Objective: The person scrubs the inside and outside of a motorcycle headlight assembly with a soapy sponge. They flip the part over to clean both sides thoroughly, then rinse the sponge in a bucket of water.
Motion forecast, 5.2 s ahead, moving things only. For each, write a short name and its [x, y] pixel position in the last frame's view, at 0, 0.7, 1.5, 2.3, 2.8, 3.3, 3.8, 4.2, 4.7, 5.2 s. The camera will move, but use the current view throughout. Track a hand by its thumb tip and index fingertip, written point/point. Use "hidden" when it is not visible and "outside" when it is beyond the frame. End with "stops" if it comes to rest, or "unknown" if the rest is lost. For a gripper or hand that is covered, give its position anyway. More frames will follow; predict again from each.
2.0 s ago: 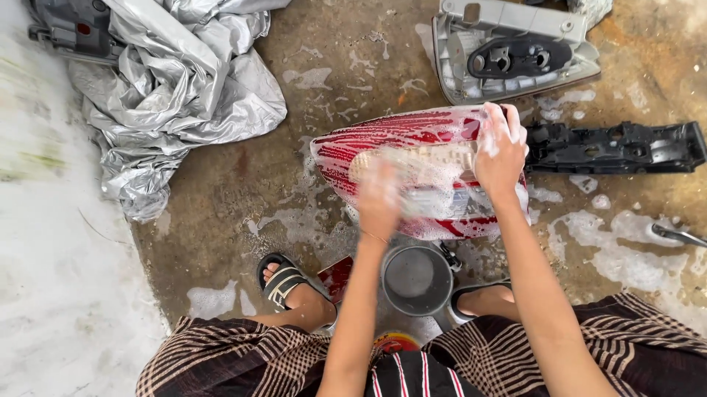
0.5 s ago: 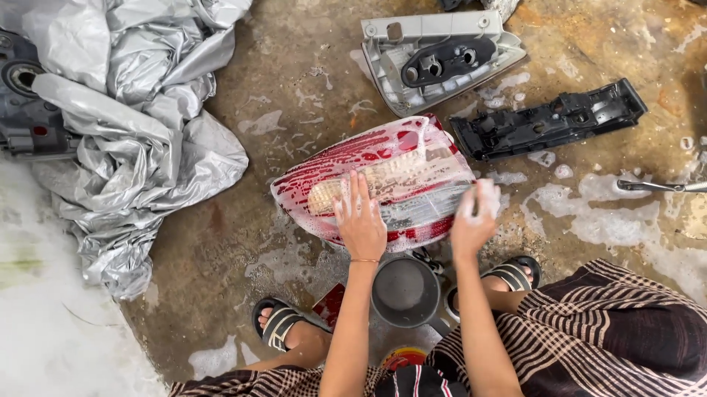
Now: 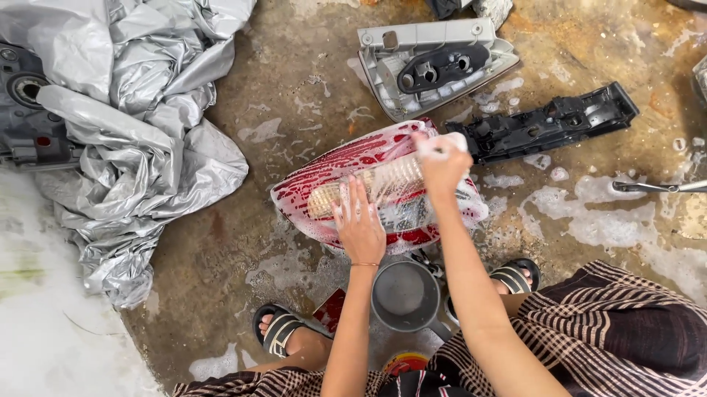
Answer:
soapy green sponge: [447, 147] [373, 129] [352, 165] [416, 163] [407, 189] [396, 205] [378, 212] [371, 187] [307, 167] [327, 164]
left hand: [372, 206]/[360, 180] [371, 206]/[357, 184] [370, 212]/[363, 196] [370, 209]/[358, 188] [371, 211]/[359, 192] [374, 212]/[358, 190] [363, 215]/[347, 197] [399, 192]/[359, 168] [315, 161]/[307, 158] [334, 160]/[330, 160]
right hand: [406, 140]/[421, 149] [342, 142]/[364, 144] [325, 186]/[337, 176] [395, 179]/[408, 166] [377, 186]/[385, 180] [380, 209]/[378, 196] [376, 198]/[377, 169] [389, 126]/[391, 124] [391, 129]/[391, 128] [391, 129]/[393, 130]

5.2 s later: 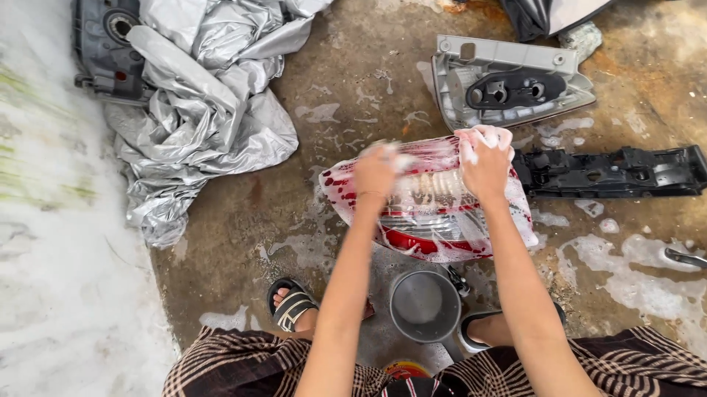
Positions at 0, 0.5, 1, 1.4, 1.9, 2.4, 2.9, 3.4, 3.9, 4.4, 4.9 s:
soapy green sponge: [387, 157] [442, 184] [390, 199] [333, 199] [355, 224] [350, 210] [317, 172] [410, 198] [361, 171] [358, 172] [466, 194]
left hand: [395, 155]/[389, 154] [466, 197]/[464, 174] [408, 216]/[406, 195] [324, 194]/[321, 174] [360, 225]/[346, 200] [354, 214]/[343, 195] [327, 164]/[320, 160] [436, 213]/[443, 200] [374, 163]/[372, 162] [366, 170]/[358, 157] [481, 203]/[457, 171]
right hand: [464, 138]/[463, 140] [462, 139]/[460, 138] [459, 136]/[462, 142] [460, 136]/[459, 138] [460, 139]/[460, 140] [460, 138]/[462, 141] [460, 139]/[460, 140] [459, 139]/[460, 141] [460, 139]/[461, 139] [462, 138]/[461, 145] [491, 132]/[469, 125]

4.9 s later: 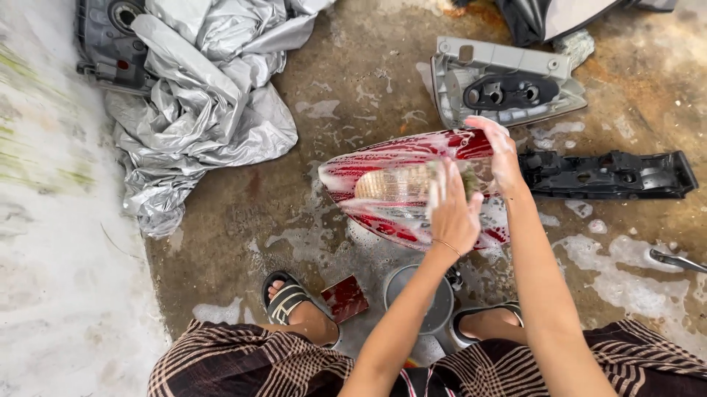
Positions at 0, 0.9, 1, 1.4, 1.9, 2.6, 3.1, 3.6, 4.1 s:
red and clear lamp assembly: [420, 187] [445, 185] [444, 187] [441, 184] [440, 185] [433, 187] [424, 187] [432, 188] [434, 182]
soapy green sponge: [462, 184] [510, 182] [508, 192] [528, 216] [457, 170] [380, 164] [484, 124] [388, 164] [430, 172]
left hand: [476, 192]/[454, 161] [422, 201]/[417, 176] [422, 202]/[416, 178] [419, 204]/[416, 179] [418, 208]/[413, 181] [411, 224]/[408, 200] [416, 211]/[407, 185] [409, 222]/[404, 200] [414, 215]/[410, 195]
right hand: [487, 125]/[466, 118] [484, 184]/[487, 177] [486, 188]/[498, 169] [511, 206]/[511, 212] [428, 188]/[435, 178] [359, 182]/[362, 183] [461, 115]/[469, 129] [371, 188]/[372, 183] [413, 202]/[418, 201]

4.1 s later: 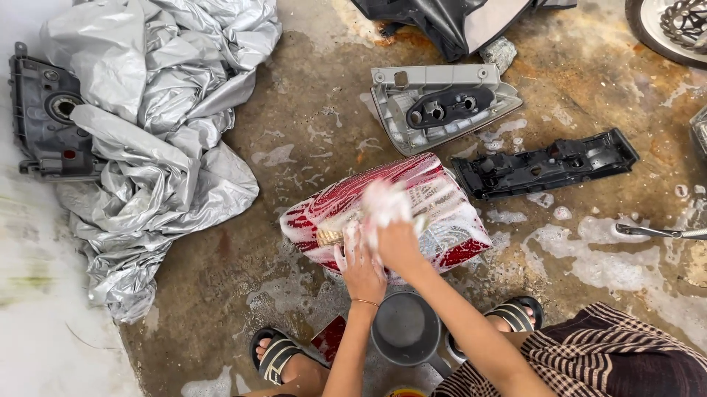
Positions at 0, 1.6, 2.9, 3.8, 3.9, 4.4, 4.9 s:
red and clear lamp assembly: [387, 217] [383, 220] [385, 224] [387, 225] [387, 224] [378, 229] [374, 226]
soapy green sponge: [386, 204] [370, 243] [340, 211] [292, 220] [300, 218] [289, 227] [404, 228]
left hand: [374, 254]/[367, 234] [359, 259]/[355, 242] [350, 220]/[337, 210] [296, 213]/[291, 206] [295, 211]/[290, 210] [281, 224]/[278, 223] [404, 241]/[397, 227]
right hand: [376, 236]/[382, 234] [361, 254]/[357, 241] [406, 168]/[406, 167] [407, 170]/[409, 166] [408, 173]/[412, 167] [404, 169]/[406, 169] [400, 168]/[403, 169]

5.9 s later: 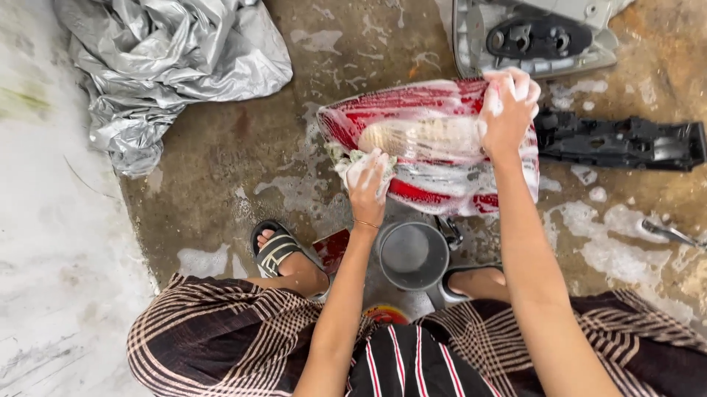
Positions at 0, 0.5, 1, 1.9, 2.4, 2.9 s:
red and clear lamp assembly: [433, 144] [441, 145] [441, 147] [438, 143] [446, 142] [448, 140]
soapy green sponge: [360, 168] [296, 185] [316, 185] [395, 261] [409, 253] [409, 253]
left hand: [384, 176]/[378, 161] [280, 186]/[277, 180] [306, 166]/[313, 172] [410, 249]/[414, 244] [375, 243]/[358, 224] [342, 237]/[346, 232]
right hand: [494, 86]/[487, 84] [501, 85]/[486, 79] [500, 89]/[485, 79] [494, 102]/[483, 78] [499, 85]/[487, 76] [499, 111]/[491, 76]

